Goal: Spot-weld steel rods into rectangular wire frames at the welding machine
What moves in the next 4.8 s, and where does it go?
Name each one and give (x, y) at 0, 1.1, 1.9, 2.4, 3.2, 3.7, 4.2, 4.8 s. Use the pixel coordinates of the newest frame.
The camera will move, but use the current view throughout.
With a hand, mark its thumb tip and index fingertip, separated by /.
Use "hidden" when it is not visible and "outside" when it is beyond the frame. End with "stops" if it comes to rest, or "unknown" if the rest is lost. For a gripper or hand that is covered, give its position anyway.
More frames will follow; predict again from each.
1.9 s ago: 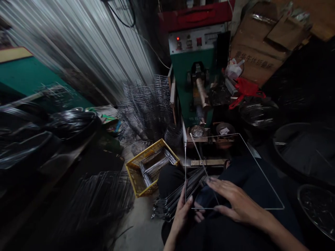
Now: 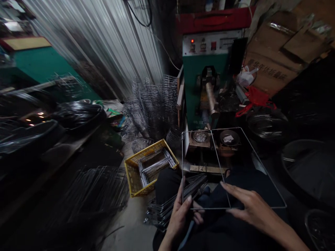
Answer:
rectangular wire frame: (224, 168) (208, 118) (207, 115) (208, 161) (250, 158) (244, 150) (219, 149) (213, 144)
thin straight steel rod: (220, 167) (205, 118) (204, 115) (206, 158) (233, 156) (253, 155) (222, 156) (213, 150)
left hand: (189, 196)/(180, 182) (189, 132)/(182, 128) (189, 129)/(181, 126) (173, 177)/(171, 163) (231, 147)/(216, 146) (223, 144)/(216, 148) (204, 149)/(200, 152) (203, 148)/(199, 153)
right hand: (232, 209)/(221, 184) (216, 134)/(215, 126) (222, 126)/(226, 117) (243, 194)/(239, 197) (331, 223)/(330, 223) (331, 233)/(332, 236) (334, 229)/(333, 230) outside

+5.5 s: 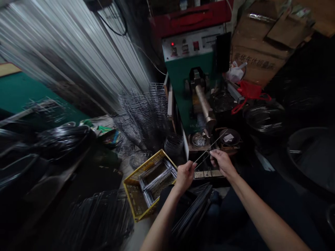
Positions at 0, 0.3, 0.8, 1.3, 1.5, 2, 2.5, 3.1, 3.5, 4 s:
rectangular wire frame: (208, 151) (206, 148) (207, 144) (206, 141) (206, 141) (207, 141) (210, 139) (195, 161) (124, 178) (148, 184)
thin straight steel rod: (205, 159) (203, 156) (204, 151) (203, 149) (203, 149) (202, 150) (205, 150) (196, 171) hidden hidden
small metal piece: (210, 151) (208, 148) (209, 145) (208, 143) (208, 142) (209, 141) (212, 138) hidden hidden hidden
left hand: (194, 165)/(192, 172) (194, 162)/(192, 170) (194, 159)/(192, 167) (194, 157)/(193, 165) (194, 156)/(193, 164) (195, 154)/(192, 162) (198, 148)/(195, 155) (182, 171)/(180, 174) (121, 191)/(131, 191) (139, 198)/(140, 197)
right hand: (210, 152)/(211, 156) (208, 148)/(210, 152) (209, 145)/(211, 148) (209, 143)/(210, 145) (209, 142)/(211, 145) (209, 141)/(212, 146) (212, 137)/(215, 141) (220, 196)/(221, 198) (222, 205)/(222, 205) (220, 204)/(219, 203)

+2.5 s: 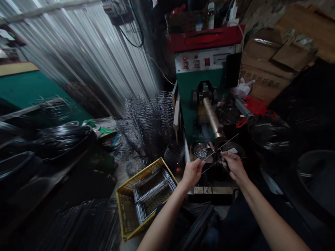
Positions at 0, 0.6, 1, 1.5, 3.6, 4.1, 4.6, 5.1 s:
rectangular wire frame: (218, 153) (200, 177) (120, 187) (145, 196) hidden (238, 246) (223, 218) (237, 228)
thin straight steel rod: (211, 166) (200, 189) hidden hidden hidden hidden hidden hidden
thin straight steel rod: hidden hidden hidden hidden hidden outside outside (236, 226)
left hand: (204, 163)/(201, 170) (185, 187)/(182, 190) (115, 204)/(125, 203) (133, 213)/(134, 212) unknown
right hand: (221, 152)/(222, 156) (226, 222)/(226, 224) (228, 233)/(227, 232) (225, 232)/(224, 230) unknown

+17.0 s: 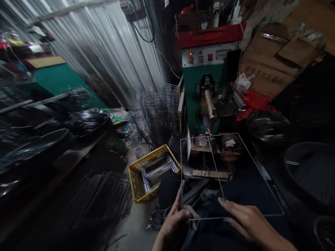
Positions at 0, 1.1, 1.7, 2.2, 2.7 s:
rectangular wire frame: (222, 177) (224, 173) (225, 168) (215, 138) (208, 122)
thin straight steel rod: (217, 173) (221, 171) (220, 166) (213, 139) (204, 121)
left hand: (190, 212)/(182, 184) (194, 204)/(186, 179) (196, 204)/(191, 180) (193, 162)/(189, 149) (189, 138)/(189, 131)
right hand: (230, 219)/(218, 201) (232, 211)/(220, 194) (232, 212)/(222, 192) (222, 164)/(219, 150) (216, 135)/(216, 128)

